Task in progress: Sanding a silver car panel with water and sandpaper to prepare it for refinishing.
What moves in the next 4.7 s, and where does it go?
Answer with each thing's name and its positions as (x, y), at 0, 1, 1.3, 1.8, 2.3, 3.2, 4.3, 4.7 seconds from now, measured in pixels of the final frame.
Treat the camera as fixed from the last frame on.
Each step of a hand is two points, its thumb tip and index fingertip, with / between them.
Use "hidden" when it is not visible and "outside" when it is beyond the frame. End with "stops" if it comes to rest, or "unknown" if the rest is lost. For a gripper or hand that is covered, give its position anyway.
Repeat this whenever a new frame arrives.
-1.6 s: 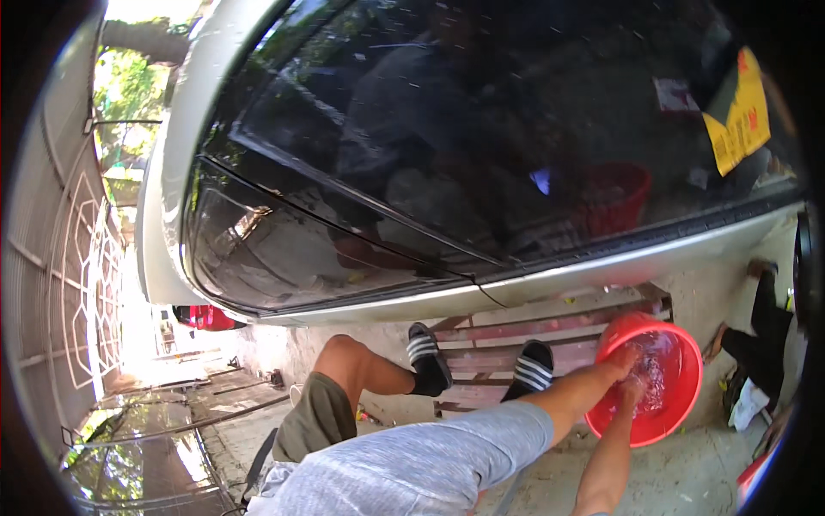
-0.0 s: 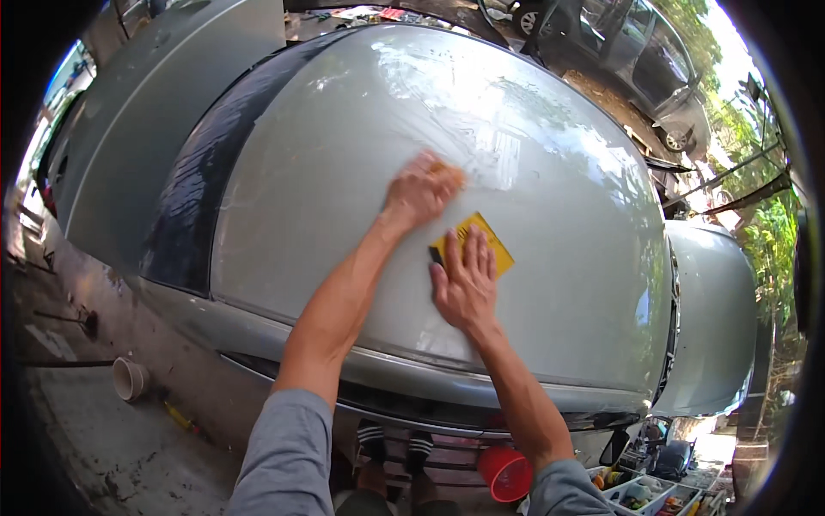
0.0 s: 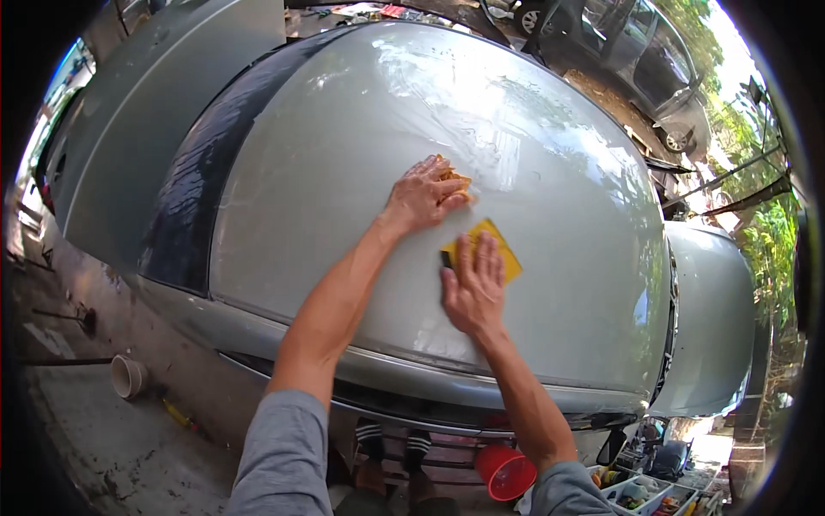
yellow-backed black sandpaper sheet: (481, 255) (507, 210) (449, 171) (520, 250) (512, 245) (345, 228) (369, 248) (382, 183)
orange cloth: (450, 182) (297, 139) (301, 136) (439, 147) (520, 90) (539, 113) (470, 186) (519, 174)
left hand: (446, 189)/(443, 172) (316, 174)/(308, 160) (316, 177)/(309, 160) (430, 199)/(426, 176) (508, 167)/(531, 202) (364, 219)/(347, 185) (395, 232)/(391, 186) (413, 159)/(413, 127)
right hand: (454, 268)/(483, 234) (466, 186)/(482, 157) (414, 149)/(424, 120) (557, 210)/(543, 247) (561, 208)/(545, 200) (608, 386)/(569, 386) (457, 199)/(469, 178) (412, 122)/(403, 121)

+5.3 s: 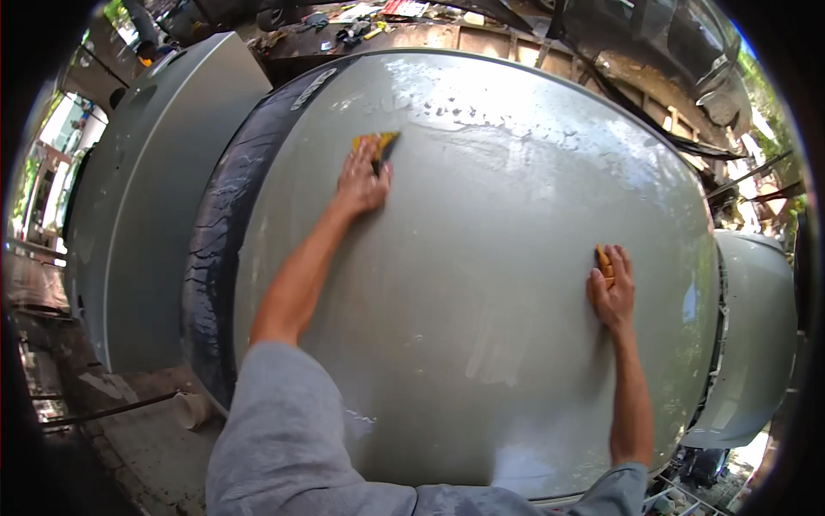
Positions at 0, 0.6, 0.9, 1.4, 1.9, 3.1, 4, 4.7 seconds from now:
yellow-backed black sandpaper sheet: (374, 152) (353, 177) (338, 181) (300, 174) (310, 123) (317, 135) (319, 138) (364, 243)
orange cloth: (605, 264) (620, 278) (621, 275) (621, 277) (611, 271) (610, 270) (599, 268) (620, 276)
left hand: (389, 176)/(379, 145) (352, 182)/(337, 153) (337, 181)/(325, 153) (301, 180)/(300, 153) (308, 136)/(308, 117) (312, 156)/(304, 135) (315, 158)/(309, 135) (357, 237)/(359, 203)
right hand: (601, 275)/(612, 250) (601, 286)/(619, 258) (606, 286)/(621, 259) (612, 286)/(628, 260) (609, 285)/(623, 259) (608, 281)/(619, 255) (596, 278)/(610, 253) (610, 284)/(625, 260)

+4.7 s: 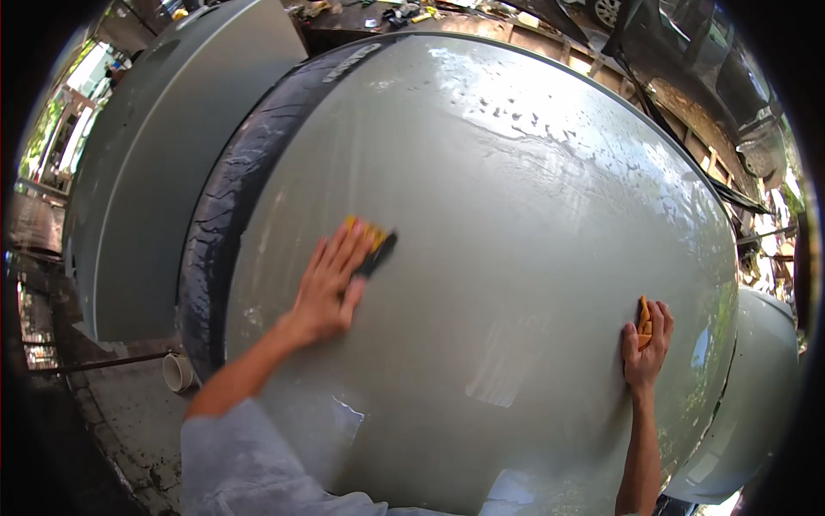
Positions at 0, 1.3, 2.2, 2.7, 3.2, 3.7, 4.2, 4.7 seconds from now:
yellow-backed black sandpaper sheet: (367, 248) (340, 266) (242, 279) (234, 354) (243, 305) (246, 251) (265, 235) (255, 268)
orange cloth: (644, 322) (642, 305) (580, 293) (422, 231) (420, 230) stops
left hand: (360, 240)/(366, 200) (348, 267)/(340, 224) (247, 309)/(241, 273) (242, 370)/(237, 336) (245, 321)/(240, 287) (249, 283)/(245, 248) (261, 267)/(260, 231) (260, 309)/(256, 272)
right hand: (630, 326)/(648, 303) (628, 303)/(645, 288) (559, 296)/(583, 266) (406, 248)/(423, 199) (400, 250)/(419, 200) (392, 255)/(413, 203) stops

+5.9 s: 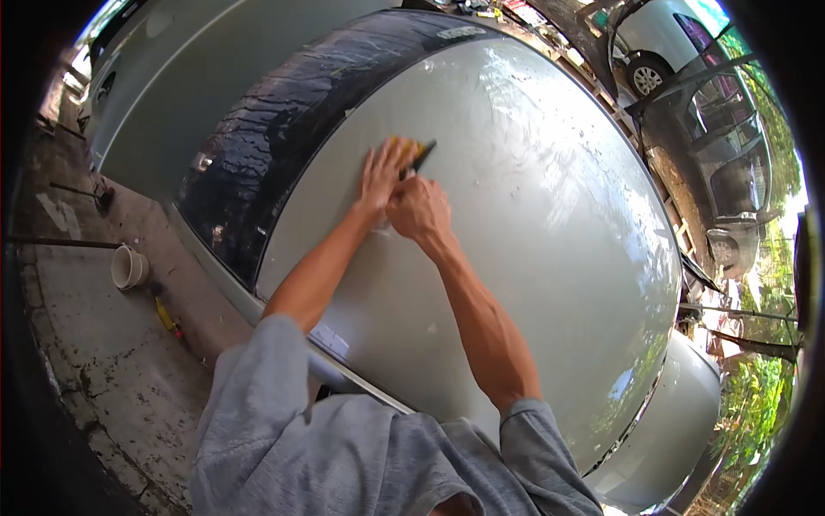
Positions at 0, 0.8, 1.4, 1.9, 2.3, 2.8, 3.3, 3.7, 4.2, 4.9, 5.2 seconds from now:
yellow-backed black sandpaper sheet: (409, 157) (395, 121) (362, 135) (372, 129) (357, 132) (364, 114) (391, 95) (364, 157) (361, 177) (415, 134) (429, 142)
orange cloth: hidden (550, 269) (553, 289) (555, 291) (552, 287) (543, 282) (543, 279) (551, 284) (552, 284) (546, 275) (546, 273)
left hand: (413, 202)/(418, 167) (388, 152)/(398, 126) (354, 153)/(367, 129) (365, 136)/(381, 113) (344, 152)/(358, 125) (354, 137)/(366, 113) (380, 120)/(392, 98) (353, 178)/(370, 150) (351, 202)/(366, 171) (404, 158)/(413, 129) (412, 164)/(425, 136)
right hand: (402, 211)/(403, 209) (536, 270)/(567, 258) (525, 295)/(568, 272) (527, 297)/(568, 273) (528, 294)/(565, 270) (522, 288)/(559, 268) (522, 284)/(558, 265) (528, 285)/(561, 266) (529, 282)/(562, 266) (523, 278)/(554, 260) (524, 272)/(556, 255)

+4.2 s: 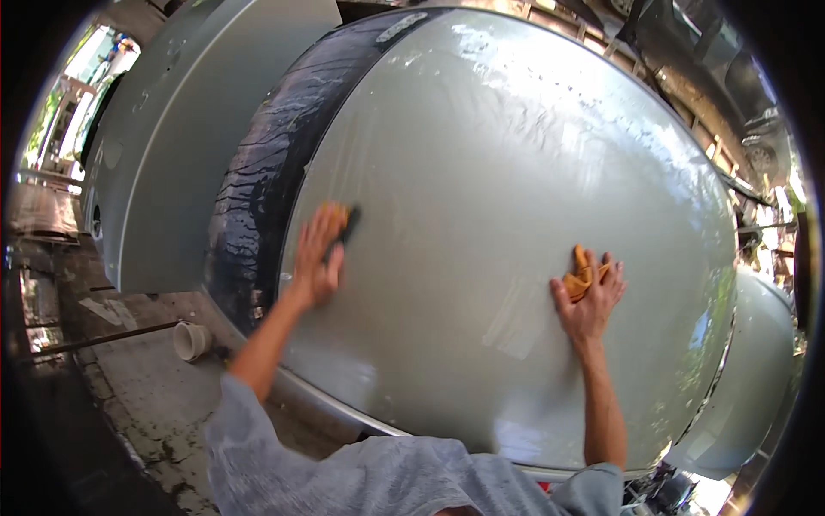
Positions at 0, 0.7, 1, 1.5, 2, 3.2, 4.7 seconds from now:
yellow-backed black sandpaper sheet: (338, 226) (377, 159) (392, 162) (423, 115) (461, 124) (334, 284) (300, 282)
orange cloth: (581, 275) (572, 267) (571, 265) (562, 266) (567, 260) (591, 262) (595, 262)
left hand: (337, 254)/(340, 218) (376, 188)/(372, 153) (384, 192)/(386, 158) (426, 144)/(424, 115) (464, 165)/(468, 132) (340, 294)/(331, 260) (306, 295)/(300, 263)
right hand: (555, 281)/(589, 250) (546, 278)/(577, 245) (545, 271)/(578, 239) (539, 272)/(573, 242) (543, 265)/(576, 238) (566, 264)/(595, 238) (570, 265)/(599, 240)

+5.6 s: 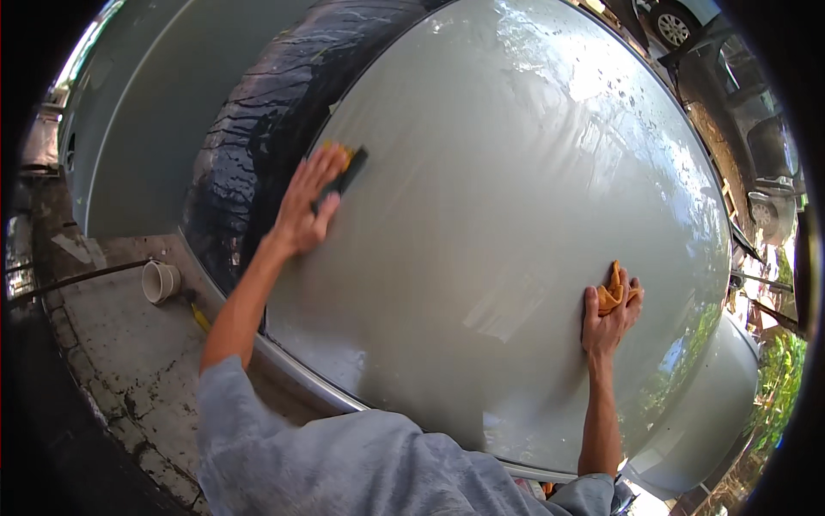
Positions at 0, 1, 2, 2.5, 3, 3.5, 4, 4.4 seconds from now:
yellow-backed black sandpaper sheet: (338, 170) (377, 151) (427, 87) (448, 86) (460, 82) (454, 59) (486, 76) (536, 185)
orange cloth: (614, 290) (606, 283) (592, 273) (584, 270) (581, 270) (574, 268) (574, 265) (589, 275)
left hand: (342, 184)/(351, 145) (365, 182)/(377, 143) (415, 118)/(421, 87) (439, 126)/(452, 96) (446, 118)/(457, 84) (451, 94)/(456, 65) (480, 115)/(491, 86) (514, 201)/(538, 165)
right hand: (592, 291)/(624, 272) (582, 285)/(616, 262) (567, 274)/(603, 251) (562, 276)/(599, 253) (559, 271)/(598, 249) (554, 271)/(593, 249) (555, 269)/(593, 248) (564, 271)/(603, 253)

